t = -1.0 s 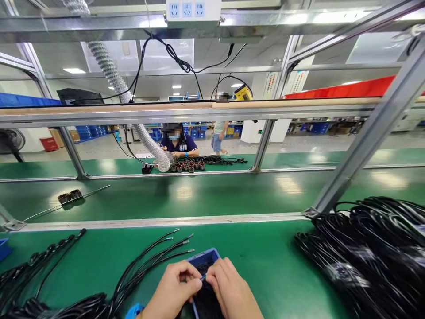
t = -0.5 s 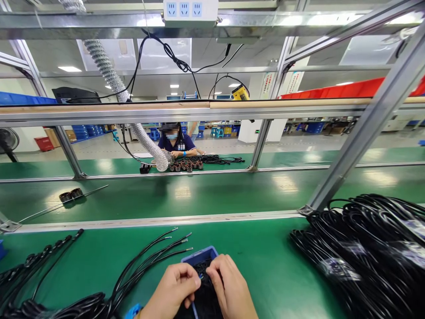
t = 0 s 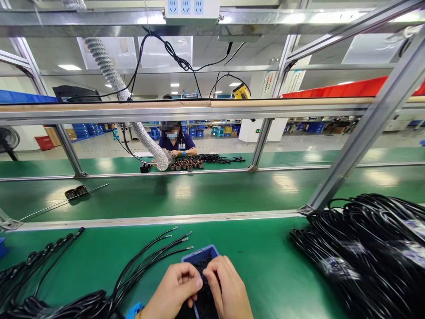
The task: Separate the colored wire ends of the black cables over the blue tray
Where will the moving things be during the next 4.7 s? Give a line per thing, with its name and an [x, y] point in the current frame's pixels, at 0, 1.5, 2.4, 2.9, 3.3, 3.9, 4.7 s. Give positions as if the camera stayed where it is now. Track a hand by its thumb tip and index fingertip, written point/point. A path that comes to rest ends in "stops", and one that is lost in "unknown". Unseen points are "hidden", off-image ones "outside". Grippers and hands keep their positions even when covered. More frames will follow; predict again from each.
bunch of three black cables: [147, 262] [147, 262] [183, 259] [196, 257] [197, 261] stops
left hand: [205, 279]/[199, 285] [207, 284]/[195, 279] [182, 264]/[185, 268] [204, 256]/[199, 263] [203, 263]/[198, 268] [209, 264]/[201, 269] [210, 264]/[203, 269]
right hand: [209, 269]/[208, 279] [204, 284]/[201, 282] [203, 279]/[197, 265] [208, 269]/[198, 269] [214, 258]/[212, 251] [211, 263]/[208, 258] [213, 266]/[205, 265]

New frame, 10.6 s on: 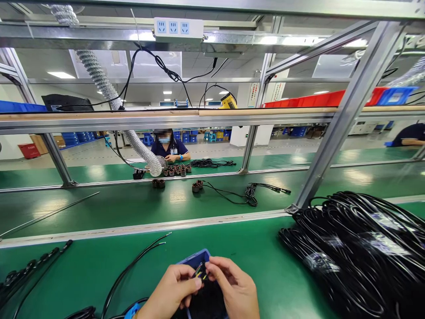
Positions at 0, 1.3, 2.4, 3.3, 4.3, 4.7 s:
bunch of three black cables: [197, 274] [198, 275] [185, 271] [192, 270] [191, 272] [192, 273]
left hand: [206, 279]/[196, 290] [207, 281]/[197, 291] [200, 282]/[191, 275] [199, 275]/[194, 281] [196, 279]/[196, 280] [201, 277]/[195, 279]
right hand: [209, 265]/[207, 261] [209, 269]/[206, 269] [199, 273]/[198, 276] [202, 280]/[194, 283] [206, 265]/[204, 266] [204, 266]/[202, 268]

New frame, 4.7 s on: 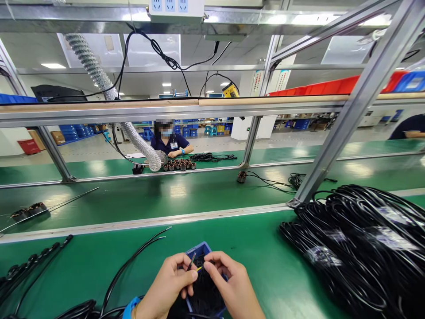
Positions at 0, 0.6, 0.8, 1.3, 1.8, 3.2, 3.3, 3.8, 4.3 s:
bunch of three black cables: [191, 269] [192, 269] [192, 269] [191, 267] [192, 268] hidden [203, 308] [194, 266] [196, 268]
left hand: [200, 272]/[194, 274] [203, 273]/[196, 276] [202, 275]/[198, 277] [203, 271]/[199, 276] [202, 272]/[197, 280] outside [210, 318]/[201, 305] [195, 265]/[194, 273] [196, 268]/[195, 273]
right hand: [203, 262]/[201, 263] [205, 260]/[204, 259] [205, 261]/[204, 259] [201, 260]/[198, 261] [204, 259]/[197, 264] [201, 282]/[200, 285] [201, 274]/[199, 282] [204, 258]/[201, 253] [206, 261]/[207, 260]

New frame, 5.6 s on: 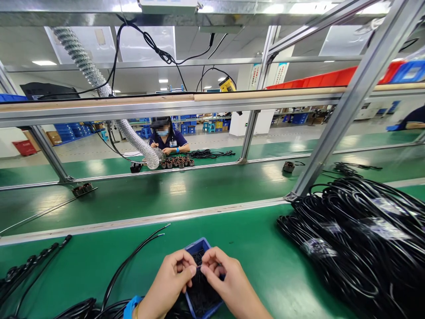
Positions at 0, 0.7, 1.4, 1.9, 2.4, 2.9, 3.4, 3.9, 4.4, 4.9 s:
pair of black cables: [127, 261] [127, 261] [127, 261] [127, 261] [127, 261] [127, 261] [149, 242] [165, 242] [179, 252] [181, 261]
left hand: [201, 263]/[195, 270] [199, 264]/[197, 264] [195, 266]/[194, 273] [194, 269]/[193, 274] [195, 269]/[195, 273] [193, 277]/[187, 267] [156, 248]/[159, 242] [163, 246]/[164, 252] [187, 258]/[181, 261] [191, 265]/[186, 270]
right hand: [202, 266]/[204, 266] [205, 253]/[199, 250] [199, 267]/[194, 273] [208, 259]/[200, 264] [204, 263]/[197, 267] [191, 271]/[189, 268] [188, 310]/[193, 313] unknown

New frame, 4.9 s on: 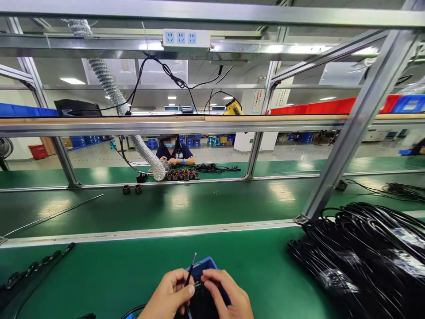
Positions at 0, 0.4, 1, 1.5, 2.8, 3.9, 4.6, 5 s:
pair of black cables: [188, 280] [188, 283] [187, 283] [185, 280] [191, 289] [186, 285] stops
left hand: [199, 286]/[191, 291] [202, 288]/[192, 291] [200, 290]/[190, 293] [197, 284]/[191, 288] [202, 294]/[194, 299] [191, 301]/[191, 293] [196, 295]/[186, 289] [193, 291]/[187, 285]
right hand: [207, 282]/[202, 277] [206, 283]/[204, 283] [205, 285]/[203, 286] [204, 284]/[202, 286] [199, 289]/[194, 287] [204, 294]/[188, 278] [195, 294]/[193, 290] [194, 318]/[192, 314]

